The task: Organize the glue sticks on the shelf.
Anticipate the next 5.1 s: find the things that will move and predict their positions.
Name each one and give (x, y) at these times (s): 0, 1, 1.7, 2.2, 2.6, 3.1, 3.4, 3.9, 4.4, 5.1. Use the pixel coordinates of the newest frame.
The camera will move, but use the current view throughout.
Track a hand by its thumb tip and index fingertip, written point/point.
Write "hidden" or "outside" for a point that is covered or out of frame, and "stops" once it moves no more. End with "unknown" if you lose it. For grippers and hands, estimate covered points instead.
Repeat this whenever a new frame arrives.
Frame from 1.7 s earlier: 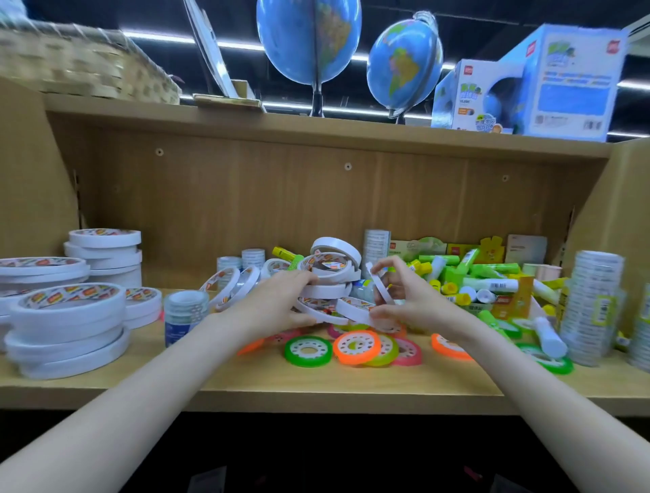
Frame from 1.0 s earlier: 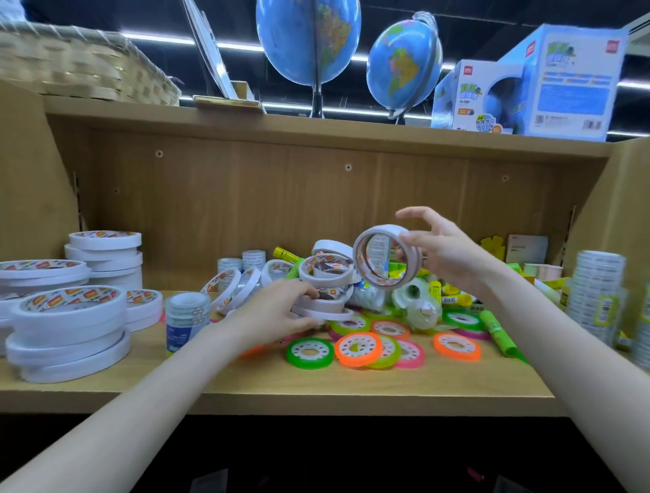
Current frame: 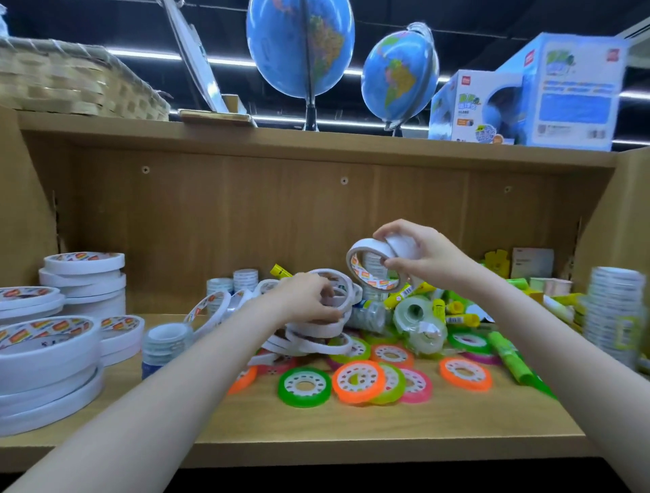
white tape rolls with printed cores: (372, 264) (388, 263) (144, 274) (147, 309) (161, 308) stops
wide white tape roll: (402, 249) (416, 243) (155, 249) (166, 294) (156, 292) (172, 296) stops
white double-sided tape rolls: (330, 290) (340, 245) (25, 246) (14, 278) (12, 280) outside stops
pair of thin white tape rolls: (218, 310) (218, 310) (218, 310) (218, 310) (218, 310) (213, 311) (193, 274) (168, 284) stops
stack of wide white tape rolls: (43, 362) (43, 362) (43, 362) (43, 362) (43, 362) (43, 362) (43, 362) (41, 362) (80, 315) (84, 329)
single white tape roll: (49, 412) (49, 412) (49, 412) (49, 412) (49, 412) (49, 412) (49, 412) (49, 412) (49, 412) (59, 397)
short pack of clear tape with blue label: (166, 348) (166, 348) (166, 348) (166, 348) (166, 348) (166, 348) (166, 348) (166, 348) (159, 362) (151, 348)
left hand: (342, 312)/(332, 298) (324, 253)/(332, 248) (25, 255)/(40, 235) (46, 259)/(58, 238) (45, 259)/(68, 253) (103, 277)/(123, 275) (87, 302)/(102, 302) (53, 409)/(49, 374) (96, 337)/(96, 304) (65, 433)/(62, 422)
right hand: (383, 263)/(373, 239) (397, 265)/(393, 225) (152, 273)/(125, 226) (155, 311)/(154, 289) (166, 301)/(164, 283) (229, 319)/(215, 308) (209, 286)/(208, 275) (170, 277)/(165, 258) (172, 356)/(147, 322) (183, 345)/(169, 300)

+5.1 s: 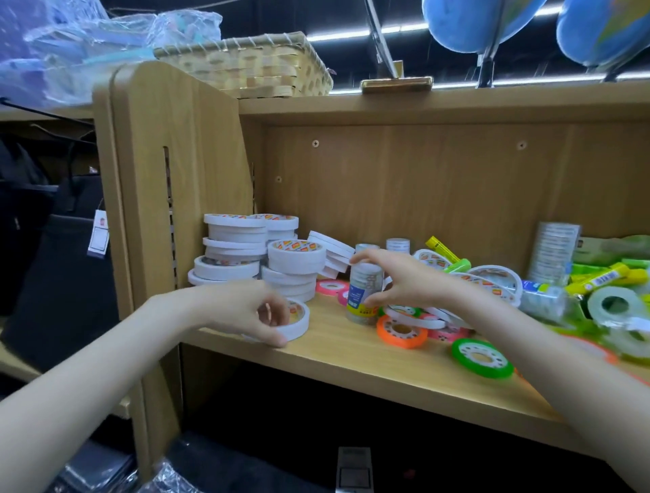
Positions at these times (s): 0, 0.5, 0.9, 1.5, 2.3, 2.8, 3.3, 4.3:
single white tape roll: (281, 319) (314, 209) (298, 243) stops
bunch of white tape rolls: (487, 288) (487, 288) (487, 288) (522, 277) (463, 286) (554, 267) (526, 238) (296, 221)
bunch of thin white tape rolls: (427, 317) (427, 317) (427, 317) (447, 314) (429, 324) (437, 280) (417, 199) (247, 206)
left hand: (291, 345)/(287, 337) (318, 199)/(320, 204) (312, 237)/(318, 223) (438, 315)/(463, 282) (398, 315)/(423, 308) (416, 293)/(407, 297) (419, 212)/(421, 223) (258, 213)/(254, 199)
right hand: (360, 297)/(347, 257) (383, 278)/(378, 262) (433, 255)/(429, 249) (511, 256)/(493, 238) (459, 266)/(429, 257) (548, 236)/(526, 244) (514, 220)/(495, 215) (297, 188)/(304, 193)

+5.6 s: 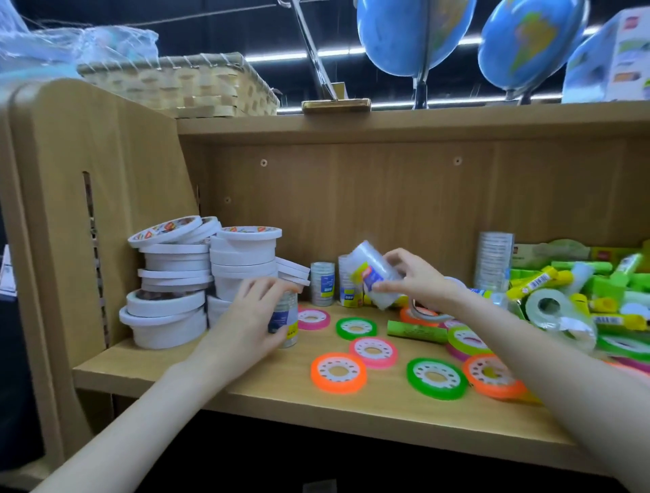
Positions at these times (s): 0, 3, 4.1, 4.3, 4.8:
thin white tape ring: (439, 302) hidden (445, 274) (408, 236) (257, 223)
short pack of clear tape with blue label: (283, 318) hidden (304, 296) stops
orange tape roll: (338, 372) (309, 311) (350, 307) (342, 310) (339, 313)
pink tape roll: (373, 352) (335, 302) (370, 311) stops
left hand: (288, 322)/(301, 286) (341, 315)/(332, 294) (371, 300)/(368, 282) (343, 301)/(348, 278) (230, 308)/(242, 279)
right hand: (370, 287)/(378, 262) (383, 302)/(372, 297) (460, 278)/(451, 276) (433, 253)/(425, 248) (292, 221)/(274, 203)

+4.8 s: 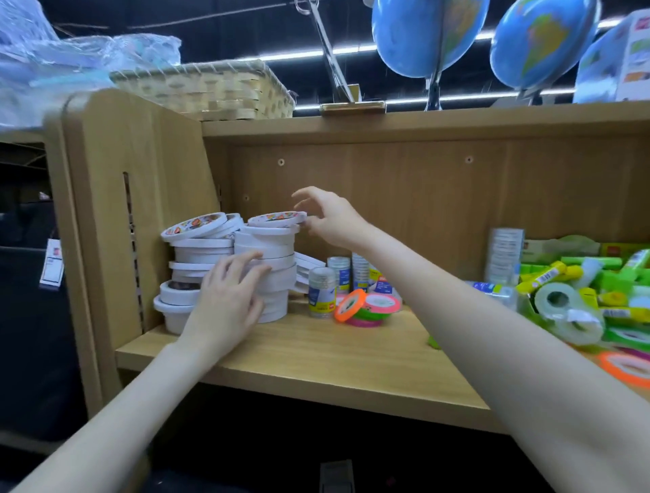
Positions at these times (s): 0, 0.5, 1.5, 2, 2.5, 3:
white glue stick: (424, 278) (424, 278) (413, 264) (465, 243) (608, 223) outside
white glue stick: hidden hidden hidden (449, 293) (559, 269) outside
yellow glue stick: (415, 295) (415, 295) (415, 295) (415, 295) (466, 285) (531, 272)
left hand: (255, 297)/(265, 271) (364, 299)/(366, 284) (386, 297)/(382, 276) (389, 286)/(384, 281) (422, 292)/(422, 285) (522, 250)/(515, 254)
right hand: (311, 217)/(294, 200) (445, 278)/(436, 273) (422, 282)/(423, 261) (442, 264)/(456, 257) (566, 247)/(583, 232) (639, 259)/outside

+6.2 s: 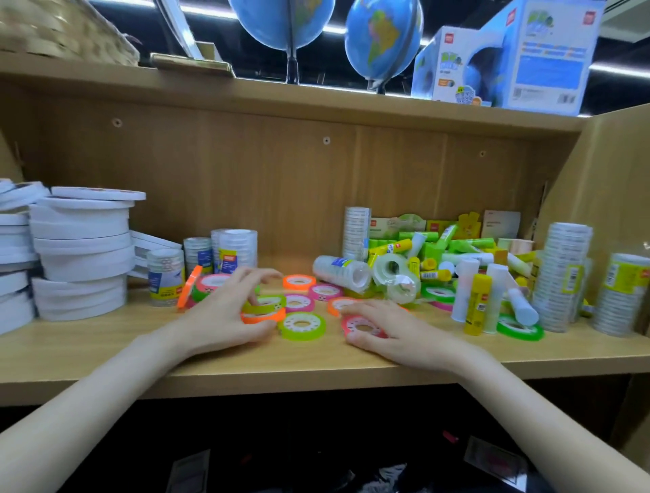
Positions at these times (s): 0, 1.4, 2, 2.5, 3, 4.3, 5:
orange tape roll: (263, 314) (272, 300) (272, 300) (272, 300) (272, 300) (272, 300) hidden
lime tape roll: (302, 325) (313, 281) (286, 289) stops
pink tape roll: (363, 327) (331, 280) (300, 288) stops
lime tape roll: (264, 304) (258, 283) stops
orange tape roll: hidden hidden (357, 308) (337, 305) (347, 303) stops
green glue stick: (297, 306) (297, 306) (297, 306) (234, 286) (303, 262) (452, 293) (436, 283)
clear tape roll in plastic bag: (390, 269) (390, 269) (390, 269) (390, 269) (390, 269) (390, 269) (377, 266)
small clear tape rolls: (402, 288) (402, 288) (402, 288) (402, 288) hidden (383, 297) (308, 267)
left hand: (285, 328)/(294, 280) (266, 286)/(268, 267) (257, 304)/(258, 271) (233, 293)/(243, 276) (302, 246)/(292, 232) (375, 263)/(376, 268) (314, 263)/(316, 248)
right hand: (342, 331)/(332, 304) (306, 290)/(313, 262) (339, 314)/(333, 301) (319, 310)/(312, 302) (320, 287)/(321, 260) (436, 278)/(439, 262) (390, 266)/(377, 246)

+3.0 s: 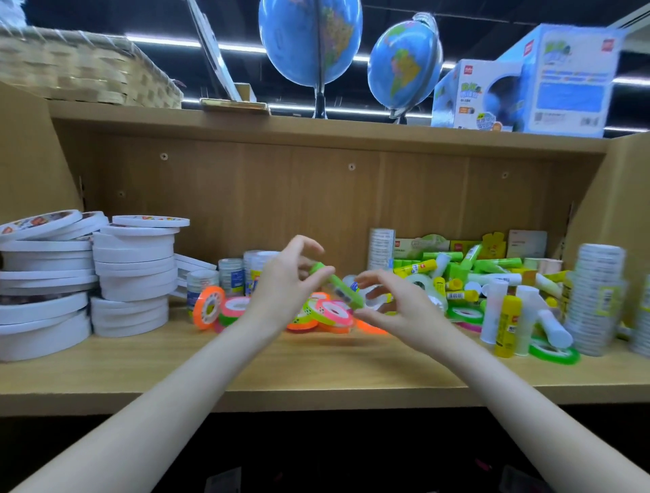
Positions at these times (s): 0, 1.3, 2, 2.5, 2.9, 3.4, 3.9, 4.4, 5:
green glue stick: (337, 285) (485, 314) (468, 305) (453, 296) stops
clear tape roll in plastic bag: (416, 288) (416, 288) (403, 287) (373, 226) (305, 269) (294, 267) stops
small clear tape rolls: hidden (410, 317) (336, 287) (329, 289) stops
small yellow glue stick: hidden (385, 280) (385, 280) (385, 280) (385, 280) (385, 280) (384, 287) (408, 278) (403, 286)
left hand: (334, 268)/(324, 255) (401, 284)/(403, 289) (342, 283)/(343, 269) (330, 320)/(319, 288) (286, 308)/(279, 269) (343, 304)/(345, 286) (352, 311)/(337, 315) (348, 295)/(343, 295) (367, 313)/(363, 315)
right hand: (350, 308)/(351, 281) (463, 299)/(465, 282) (415, 286)/(402, 266) (369, 220)/(384, 204) (306, 274)/(317, 256) (418, 276)/(407, 276) (385, 289)/(372, 267) (410, 262)/(416, 253) (424, 309)/(419, 312)

